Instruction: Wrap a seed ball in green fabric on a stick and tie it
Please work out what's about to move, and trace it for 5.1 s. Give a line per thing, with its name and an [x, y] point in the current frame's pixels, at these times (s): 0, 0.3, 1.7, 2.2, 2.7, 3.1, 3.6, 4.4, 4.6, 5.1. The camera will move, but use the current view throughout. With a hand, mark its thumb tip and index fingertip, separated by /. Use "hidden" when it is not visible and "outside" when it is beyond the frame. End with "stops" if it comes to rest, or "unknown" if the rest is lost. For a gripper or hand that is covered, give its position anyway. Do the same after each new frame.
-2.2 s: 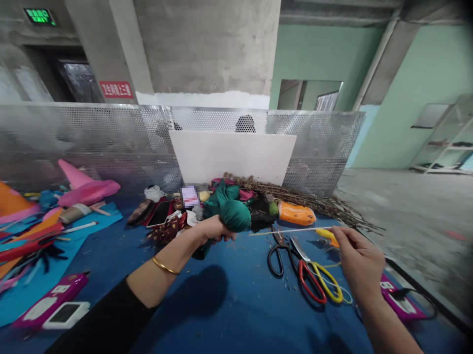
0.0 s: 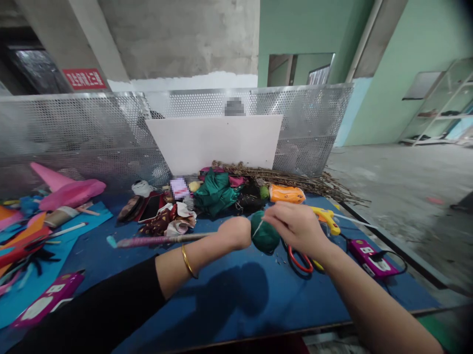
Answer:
green fabric-wrapped ball on a stick: [263, 233] [265, 225] [271, 257] [268, 209] [267, 207] [268, 214] [270, 226] [268, 247] [278, 262] [271, 224]
thin pale string: [259, 227] hidden [263, 215] [268, 242] [278, 243] [273, 237] [274, 265] [278, 243] [272, 236] [269, 260]
left hand: [251, 245]/[252, 243] [252, 232]/[252, 234] [251, 250]/[251, 252] [267, 232]/[264, 225] [267, 227]/[259, 224] [260, 232]/[261, 232] [260, 237]/[259, 227] [250, 251]/[253, 243] [257, 259]/[260, 253] [265, 237]/[269, 227]
right hand: [267, 216]/[267, 224] [263, 216]/[265, 224] [262, 213]/[271, 222] [271, 217]/[273, 222] [288, 223]/[287, 233] [280, 237]/[273, 247] [282, 225]/[287, 242] [283, 215]/[290, 226] [278, 209]/[288, 214] [281, 230]/[285, 240]

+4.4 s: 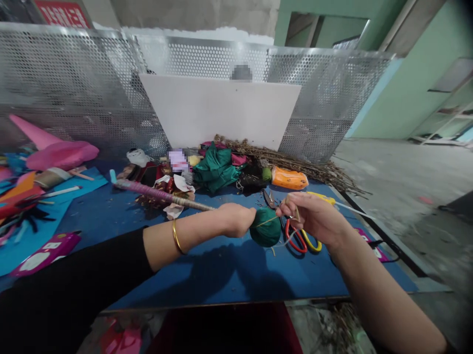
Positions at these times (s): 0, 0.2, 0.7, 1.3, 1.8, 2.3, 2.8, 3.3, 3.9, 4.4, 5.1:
green fabric-wrapped ball on a stick: [265, 227] [275, 241] [273, 205] [273, 200] [273, 207] [272, 212] [270, 230] [267, 211] [263, 204] [261, 208] [257, 203]
thin pale string: [279, 224] [272, 217] [266, 239] [277, 241] [282, 251] [280, 252] [278, 229] [274, 230] [269, 231] [261, 235] [262, 243]
left hand: [247, 229]/[251, 222] [253, 237]/[257, 232] [266, 217]/[270, 208] [262, 216]/[266, 210] [262, 219]/[265, 210] [260, 221]/[259, 215] [253, 232]/[255, 225] [251, 219]/[254, 210] [252, 218]/[260, 211] [250, 219]/[254, 210] [250, 221]/[249, 218]
right hand: [288, 197]/[294, 208] [281, 191]/[292, 197] [281, 212]/[284, 222] [299, 212]/[295, 232] [296, 212]/[301, 234] [293, 216]/[297, 239] [290, 200]/[292, 216] unknown

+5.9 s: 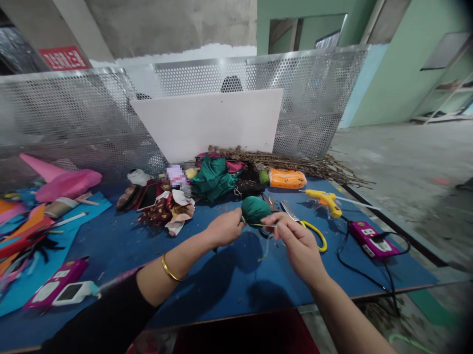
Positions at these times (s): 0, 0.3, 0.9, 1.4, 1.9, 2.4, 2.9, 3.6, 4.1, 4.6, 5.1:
green fabric-wrapped ball on a stick: [255, 210] [262, 222] [254, 201] [264, 212] [262, 215] [261, 215] [258, 207] [271, 232] [267, 234] [267, 241] [256, 238]
thin pale string: [265, 236] [268, 216] [259, 226] [265, 243] [261, 257] [259, 255] [257, 231] [248, 263] [243, 264] stops
left hand: [246, 224]/[246, 221] [246, 232]/[245, 229] [246, 216]/[251, 212] [254, 228]/[258, 220] [254, 229]/[256, 222] [253, 229]/[255, 224] [250, 220]/[253, 222] [251, 237]/[250, 240] [244, 241]/[246, 241] [239, 242]/[243, 242] [236, 238]/[242, 234]
right hand: [280, 224]/[279, 241] [277, 202]/[282, 217] [266, 232]/[272, 247] [271, 219]/[275, 241] [270, 229]/[273, 252] [266, 231]/[268, 252] [272, 241]/[267, 259] [268, 284]/[277, 199] [254, 264]/[267, 213] [255, 264]/[255, 227] [247, 263]/[241, 222]

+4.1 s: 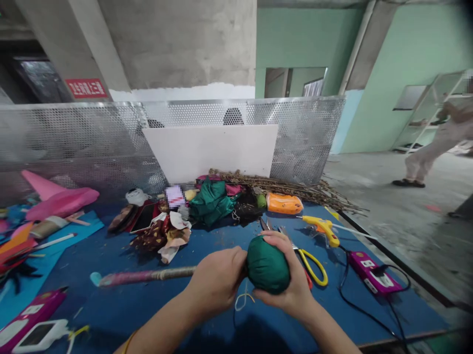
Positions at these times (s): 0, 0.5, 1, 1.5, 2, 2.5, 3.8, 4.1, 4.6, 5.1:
green fabric-wrapped ball on a stick: [268, 265] [268, 272] [257, 268] [257, 260] [258, 272] [267, 298] [229, 222] [228, 242] [234, 254] [231, 254]
thin pale string: [243, 299] [241, 297] [240, 296] [243, 292] [238, 296] hidden [242, 244] [226, 261] [233, 275] [234, 276]
left hand: [244, 271]/[246, 271] [239, 272]/[244, 272] [235, 268]/[241, 263] [235, 265]/[237, 265] [239, 270]/[238, 271] [243, 290]/[247, 279] [232, 237]/[232, 243] [231, 259]/[231, 263] [238, 270]/[239, 277] [230, 270]/[235, 271]
right hand: [255, 298]/[268, 242] [256, 299]/[256, 257] [248, 298]/[242, 250] [245, 274]/[252, 232] [250, 281]/[250, 250] [286, 307]/[261, 264] [245, 247]/[244, 261] [244, 249]/[239, 264] [239, 251]/[242, 270] [241, 264]/[238, 277]

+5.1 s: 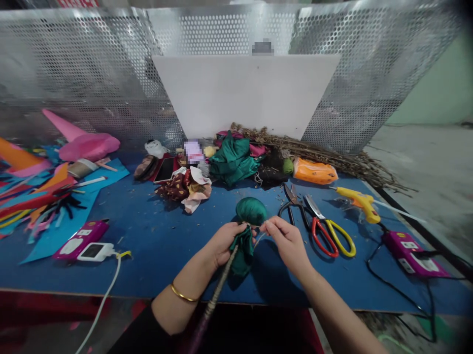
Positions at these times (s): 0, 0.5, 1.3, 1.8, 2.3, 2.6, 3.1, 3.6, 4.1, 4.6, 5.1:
thin pale string: [257, 233] [252, 229] [260, 233] [256, 233] [254, 235] [252, 240] [246, 241] [240, 242] [242, 236] [239, 249] [241, 242]
left hand: [249, 227]/[255, 229] [253, 231]/[255, 231] [254, 235]/[255, 230] [246, 227]/[249, 227] [246, 227]/[252, 230] [250, 231]/[252, 240] [251, 230]/[253, 235] [247, 229]/[250, 236] [245, 228]/[246, 226] [242, 231]/[248, 233] [242, 233]/[248, 235]
right hand: [266, 224]/[261, 235] [256, 235]/[254, 240] [265, 224]/[268, 234] [253, 220]/[260, 231] [252, 222]/[253, 229] [258, 217]/[255, 227] [235, 280]/[233, 284] [246, 226]/[243, 225] [254, 241]/[250, 245] [252, 221]/[242, 220] [254, 221]/[247, 221]

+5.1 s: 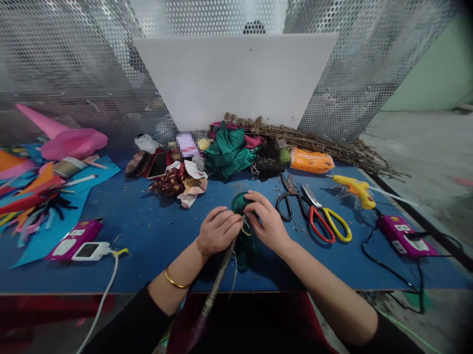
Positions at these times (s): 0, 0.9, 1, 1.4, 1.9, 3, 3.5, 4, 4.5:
thin pale string: [239, 234] [244, 224] [245, 223] [239, 220] [237, 219] [232, 218] [231, 218] [239, 207] [244, 215]
left hand: [239, 225]/[245, 227] [238, 220]/[241, 223] [238, 220]/[241, 223] [236, 220]/[240, 221] [226, 212]/[227, 217] [234, 200]/[226, 206] [231, 200]/[226, 207] [240, 206]/[251, 207] [242, 217]/[248, 217]
right hand: [252, 213]/[244, 213] [263, 227]/[258, 229] [262, 229]/[259, 234] [261, 208]/[259, 218] [255, 218]/[259, 228] [247, 208]/[255, 217] [244, 205]/[252, 215] [231, 213]/[242, 218] [246, 199]/[250, 213]

